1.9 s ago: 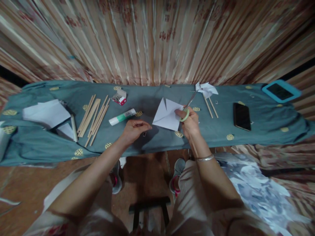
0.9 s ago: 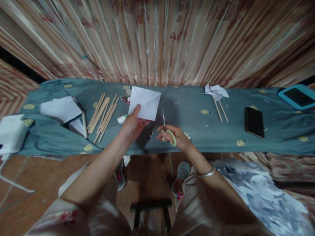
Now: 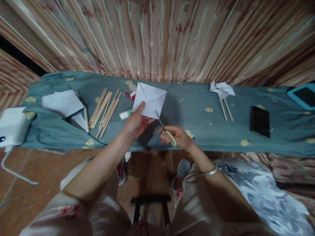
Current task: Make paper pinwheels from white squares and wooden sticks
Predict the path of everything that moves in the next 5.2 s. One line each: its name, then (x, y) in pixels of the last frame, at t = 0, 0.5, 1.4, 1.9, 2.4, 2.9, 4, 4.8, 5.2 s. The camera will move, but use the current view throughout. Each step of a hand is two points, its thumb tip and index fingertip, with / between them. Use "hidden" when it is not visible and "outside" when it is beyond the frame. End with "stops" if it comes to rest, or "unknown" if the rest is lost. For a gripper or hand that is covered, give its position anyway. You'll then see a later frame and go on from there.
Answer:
white paper square with diagonal cuts: (150, 101) (149, 100) (152, 103) (153, 105) (153, 104) (148, 101) (162, 122) (161, 108) (152, 102)
green-handled scissors: (164, 129) (164, 129) (163, 128) (164, 127) (163, 127) (164, 129) (182, 114) (182, 111) (172, 119)
left hand: (147, 101)/(150, 103) (147, 100)/(148, 101) (150, 103)/(151, 107) (152, 105)/(154, 110) (150, 104)/(153, 109) (144, 103)/(147, 102) (158, 114)/(159, 119) (160, 107)/(158, 107) (148, 102)/(151, 100)
right hand: (158, 138)/(159, 136) (157, 139)/(159, 135) (157, 138)/(159, 134) (157, 138)/(159, 134) (156, 137)/(159, 134) (158, 140)/(160, 137) (172, 121)/(175, 117) (170, 112)/(174, 111) (164, 122)/(164, 122)

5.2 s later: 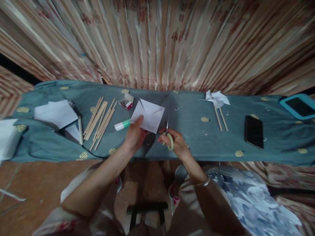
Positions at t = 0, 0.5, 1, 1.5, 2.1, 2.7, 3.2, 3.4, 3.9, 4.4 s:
white paper square with diagonal cuts: (148, 115) (141, 114) (145, 115) (145, 115) (145, 115) (147, 117) (148, 118) (148, 117) (149, 118) (145, 115)
green-handled scissors: (167, 132) (158, 142) stops
left hand: (144, 115)/(146, 113) (138, 113)/(141, 109) (142, 115)/(144, 114) (140, 115)/(144, 114) (140, 115)/(142, 115) (143, 116)/(144, 117) (145, 117)/(145, 119) (144, 118)/(145, 119) (145, 118)/(146, 120) (141, 115)/(142, 114)
right hand: (159, 137)/(160, 134) (153, 151)/(152, 148) (153, 150)/(153, 148) (152, 150)/(153, 148) (151, 150)/(154, 148) (152, 149)/(154, 146) (153, 148)/(154, 146) (152, 148)/(154, 146) (152, 148)/(154, 146) (153, 150)/(156, 147)

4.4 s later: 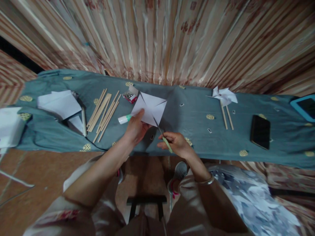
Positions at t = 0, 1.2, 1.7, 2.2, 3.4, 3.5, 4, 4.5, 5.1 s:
white paper square with diagonal cuts: (149, 109) (166, 126) stops
green-handled scissors: (163, 136) (189, 125) (191, 123) stops
green and white glue tube: (128, 118) (128, 118) (128, 118) (128, 118) (128, 118) (128, 118) (133, 117) (161, 125) (180, 122)
white glue cap: (122, 120) (122, 120) (122, 120) (122, 120) (122, 120) (122, 120) (133, 125) (147, 131) (147, 126)
left hand: (145, 108)/(147, 107) (165, 136)/(166, 132) (155, 132)/(160, 124) (161, 139)/(164, 133) (155, 142)/(157, 141) (154, 142)/(155, 141) (131, 121)/(130, 113) (156, 134)/(157, 128) (153, 129)/(153, 123)
right hand: (157, 145)/(159, 142) (188, 130)/(193, 124) (190, 130)/(193, 122) (192, 130)/(194, 125) (172, 131)/(164, 126) (172, 132)/(165, 126) (170, 131)/(164, 125) (161, 130)/(160, 126) (182, 118)/(177, 123)

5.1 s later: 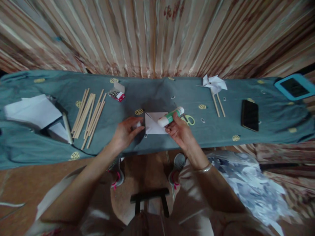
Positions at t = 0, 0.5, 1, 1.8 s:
green and white glue tube: (171, 117) (173, 117) (170, 114) (163, 114)
white glue cap: (138, 125) (147, 116) (135, 125) (135, 125)
left hand: (145, 127)/(145, 121) (146, 127)/(152, 120) (161, 142)/(162, 129) (162, 143)/(162, 129)
right hand: (174, 112)/(170, 118) (169, 117)/(167, 116) (161, 122)/(164, 114) (156, 122)/(158, 114)

